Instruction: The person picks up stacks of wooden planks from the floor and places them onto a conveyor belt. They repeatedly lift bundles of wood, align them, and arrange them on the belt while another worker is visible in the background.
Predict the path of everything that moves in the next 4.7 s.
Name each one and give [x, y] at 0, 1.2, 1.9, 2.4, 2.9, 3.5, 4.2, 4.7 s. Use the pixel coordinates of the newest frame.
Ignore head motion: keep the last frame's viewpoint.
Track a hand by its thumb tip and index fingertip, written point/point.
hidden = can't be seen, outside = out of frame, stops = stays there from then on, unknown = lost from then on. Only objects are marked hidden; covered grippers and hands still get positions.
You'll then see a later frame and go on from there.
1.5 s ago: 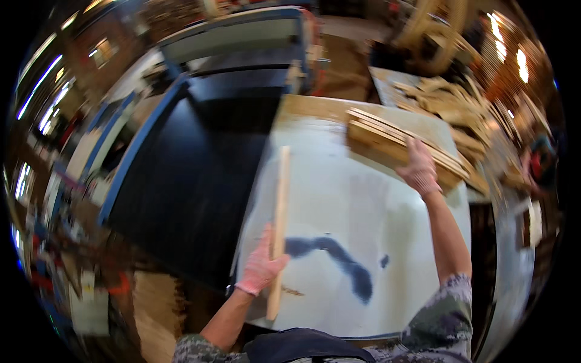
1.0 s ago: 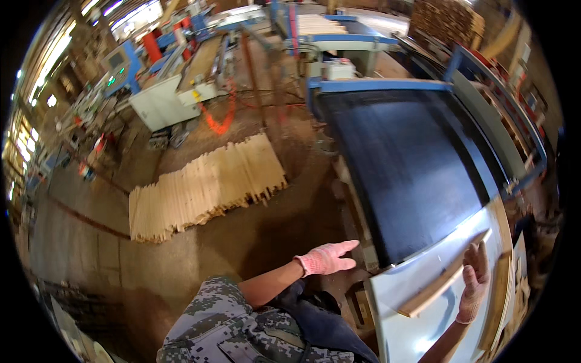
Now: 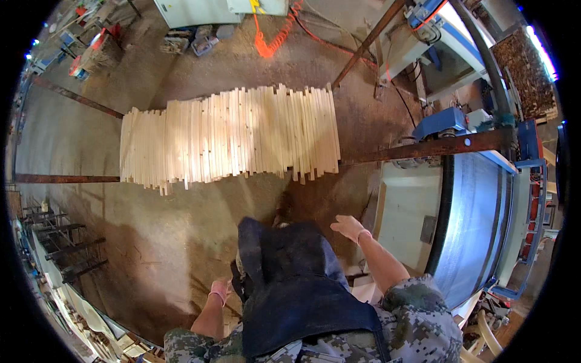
wide bundle of pale wooden strips: [307, 130] [305, 134] [303, 135] [303, 146] [302, 145] [302, 164] [306, 165] [313, 158]
left hand: [227, 277]/[231, 278] [268, 173]/[269, 176] [267, 168]/[269, 169] [269, 191]/[270, 193] [266, 175]/[267, 178] [270, 200]/[270, 201] [269, 188]/[271, 189] [245, 196]/[248, 192]
right hand: [335, 233]/[332, 221] [337, 183]/[338, 182] [338, 183]/[340, 182] [341, 203]/[343, 204] [336, 176]/[334, 179] [337, 194]/[336, 199] [340, 186]/[338, 186] [350, 191]/[347, 187]

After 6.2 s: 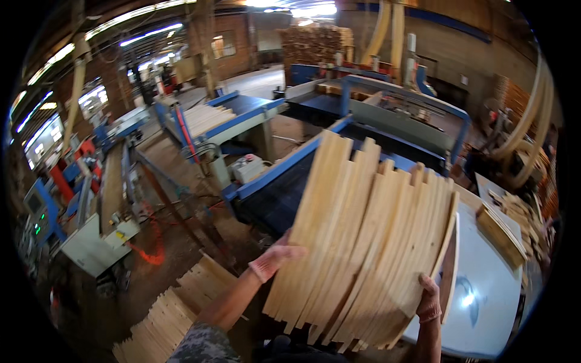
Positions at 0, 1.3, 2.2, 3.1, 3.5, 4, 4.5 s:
wide bundle of pale wooden strips: [368, 245] [318, 193] stops
left hand: [299, 252]/[306, 236] [297, 182]/[285, 170] [307, 209]/[310, 201] outside outside outside outside
right hand: [424, 278]/[413, 273] [347, 199]/[345, 202] [448, 290]/[461, 287] [364, 236]/[370, 231] [263, 324]/[270, 315] [205, 337]/[214, 330] [203, 331]/[213, 331]

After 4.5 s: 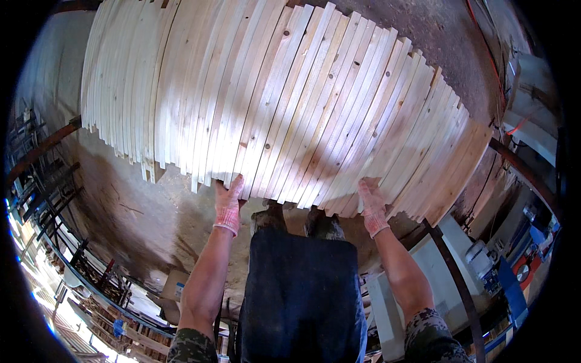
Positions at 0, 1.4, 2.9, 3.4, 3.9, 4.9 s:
wide bundle of knotty wooden strips: [313, 109] [356, 115] hidden outside outside [413, 350]
left hand: [242, 176]/[220, 174] [256, 130]/[260, 125] unknown
right hand: [360, 179]/[361, 184] [411, 123]/[404, 124] outside outside outside outside

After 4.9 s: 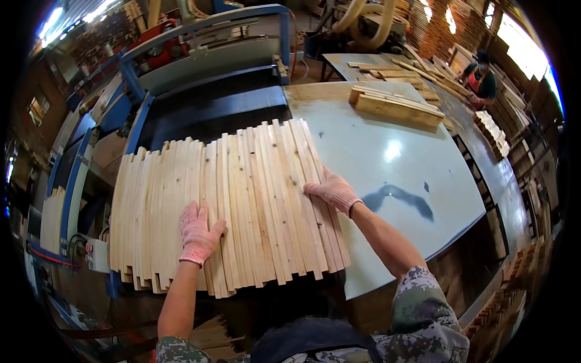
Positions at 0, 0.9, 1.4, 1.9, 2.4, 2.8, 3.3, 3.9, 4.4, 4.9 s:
wide bundle of knotty wooden strips: [268, 207] [249, 108] [249, 108] [249, 108] [249, 108] [249, 108] [249, 108] [249, 108] [249, 108] hidden
small bunch of narrow wooden strips: [322, 191] [377, 192] [373, 194] stops
left hand: [222, 224]/[201, 202] [130, 241]/[109, 241] [110, 248]/[89, 248] [178, 268]/[184, 252] [250, 304]/[267, 296] [310, 315]/[323, 311] [378, 328]/[379, 322] [399, 329]/[397, 322] [386, 323]/[386, 317] [430, 294]/[427, 293]
right hand: [308, 184]/[318, 174] [370, 179]/[384, 161] [324, 178]/[325, 168] [325, 173]/[323, 172] [314, 259]/[311, 243] [341, 310]/[337, 304] [375, 338]/[375, 344] [395, 314]/[393, 318] [389, 323]/[387, 327] [407, 319]/[406, 323]

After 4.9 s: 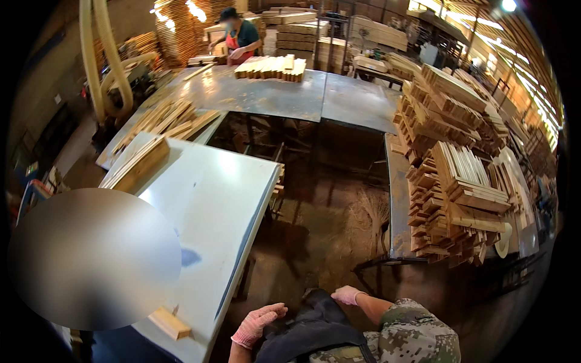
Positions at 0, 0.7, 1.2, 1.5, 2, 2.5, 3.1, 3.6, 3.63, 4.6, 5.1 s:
medium bundle of pale wooden strips: [289, 69] [289, 69] [289, 69] [289, 69] [289, 69] [289, 69] [294, 69] [298, 73] [299, 74] [310, 101] [271, 93]
wide flat wooden board: [289, 62] [289, 62] [289, 62] [289, 62] [289, 62] [289, 62] [292, 61] [296, 66] [297, 67] [304, 96] [263, 85]
left hand: [276, 312]/[283, 305] [333, 181]/[335, 184] [328, 129]/[327, 133] [328, 122]/[328, 127] [313, 105]/[312, 110] [278, 84]/[270, 87] [284, 78]/[278, 80] [291, 83]/[284, 84] [292, 85]/[285, 85] [302, 110]/[293, 112] [270, 99]/[251, 105]
right hand: [333, 300]/[339, 301] [354, 222]/[356, 226] [363, 170]/[366, 173] [352, 142]/[354, 143] [334, 113]/[335, 113] [315, 92]/[317, 98] [306, 74]/[309, 78] [311, 83]/[313, 85] [312, 84]/[314, 86] [323, 105]/[326, 112] [285, 88]/[286, 95]

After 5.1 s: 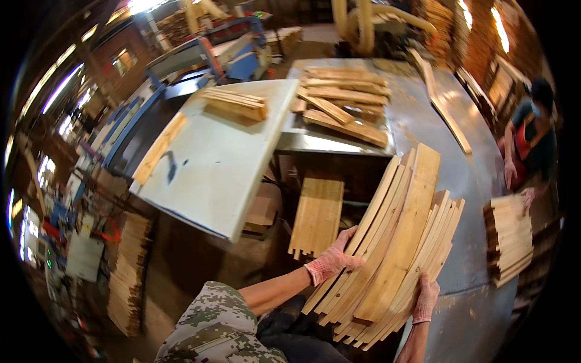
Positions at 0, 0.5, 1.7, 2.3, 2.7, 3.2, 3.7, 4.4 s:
medium bundle of pale wooden strips: [390, 254] [210, 214] [175, 166] [172, 163] [171, 162] [169, 159] [169, 160] [120, 149]
wide flat wooden board: [404, 234] [193, 188] [166, 145] [171, 127] [217, 104] [222, 108] stops
left hand: [360, 260]/[355, 227] [176, 215]/[180, 197] [153, 171]/[157, 167] [152, 167]/[157, 162] [148, 169]/[153, 164] [147, 170]/[152, 165] [143, 164]/[149, 157] [113, 152]/[111, 151]
right hand: [423, 272]/[419, 272] [237, 207]/[257, 217] [167, 157]/[182, 141] [165, 133]/[172, 127] [224, 105]/[226, 99] [216, 117]/[222, 110] [176, 160]/[187, 161] [125, 147]/[133, 145]

